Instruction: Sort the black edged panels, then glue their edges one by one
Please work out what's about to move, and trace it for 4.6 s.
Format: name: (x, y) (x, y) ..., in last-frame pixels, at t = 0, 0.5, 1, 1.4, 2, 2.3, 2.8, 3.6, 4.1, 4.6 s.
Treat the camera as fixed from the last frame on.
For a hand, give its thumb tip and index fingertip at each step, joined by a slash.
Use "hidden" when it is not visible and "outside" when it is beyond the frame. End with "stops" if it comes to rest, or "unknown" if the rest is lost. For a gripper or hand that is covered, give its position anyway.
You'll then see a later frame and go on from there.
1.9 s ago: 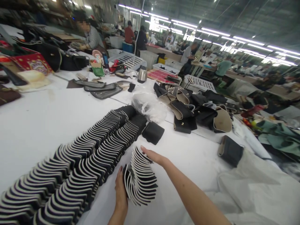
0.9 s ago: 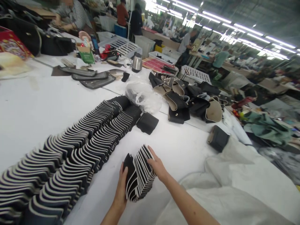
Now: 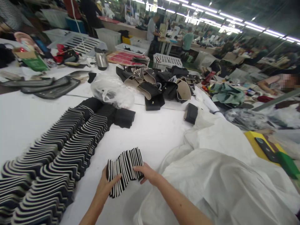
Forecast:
thick stack of black white-edged panels: (125, 171) (122, 171) (124, 169) (125, 169) (125, 169) (124, 169) (123, 169) (121, 170) (119, 170) (118, 170)
right hand: (134, 170)/(133, 166) (137, 164)/(134, 165) (136, 162)/(135, 163) (132, 164)/(134, 160) (130, 166)/(133, 158) (126, 169)/(135, 152) (125, 167)/(137, 147) (124, 168)/(133, 147) (122, 169)/(132, 147) (119, 170)/(127, 148)

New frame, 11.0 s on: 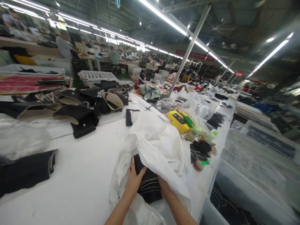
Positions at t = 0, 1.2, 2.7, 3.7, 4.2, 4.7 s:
large white sack: (155, 153) (155, 151) (148, 162) (150, 168) (135, 135) (135, 135)
left hand: (143, 166)/(132, 159) (150, 178)/(137, 162) (119, 177)/(120, 175) (109, 223)/(108, 219) outside unknown

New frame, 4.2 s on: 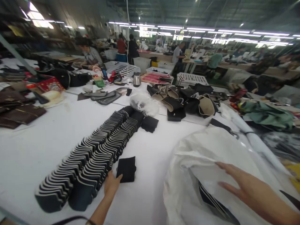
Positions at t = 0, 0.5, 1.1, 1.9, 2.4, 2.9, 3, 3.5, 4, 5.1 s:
small stack of black white-edged panels: (150, 124) (150, 124) (151, 127) (151, 124) (141, 152) (134, 197) (131, 198) (133, 196) stops
few black white-edged panels: (126, 169) (135, 145) (143, 122) (146, 124) hidden hidden hidden hidden hidden hidden

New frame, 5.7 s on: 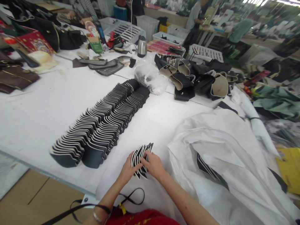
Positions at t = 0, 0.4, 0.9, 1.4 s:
right hand: (141, 158)/(144, 158) (140, 160)/(145, 155) (143, 158)/(145, 147) (136, 160)/(140, 154)

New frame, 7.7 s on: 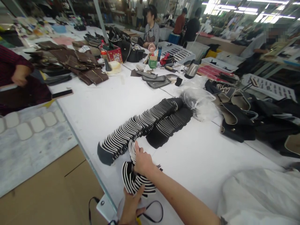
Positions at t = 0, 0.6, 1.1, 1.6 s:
curved stack of black white-edged panels: (138, 175) (143, 173) (149, 171) (150, 171)
left hand: (142, 181)/(131, 180) (143, 177)/(137, 175) unknown
right hand: (137, 165)/(137, 140) (152, 173)/(145, 154) (150, 177)/(154, 155) (156, 173)/(156, 158)

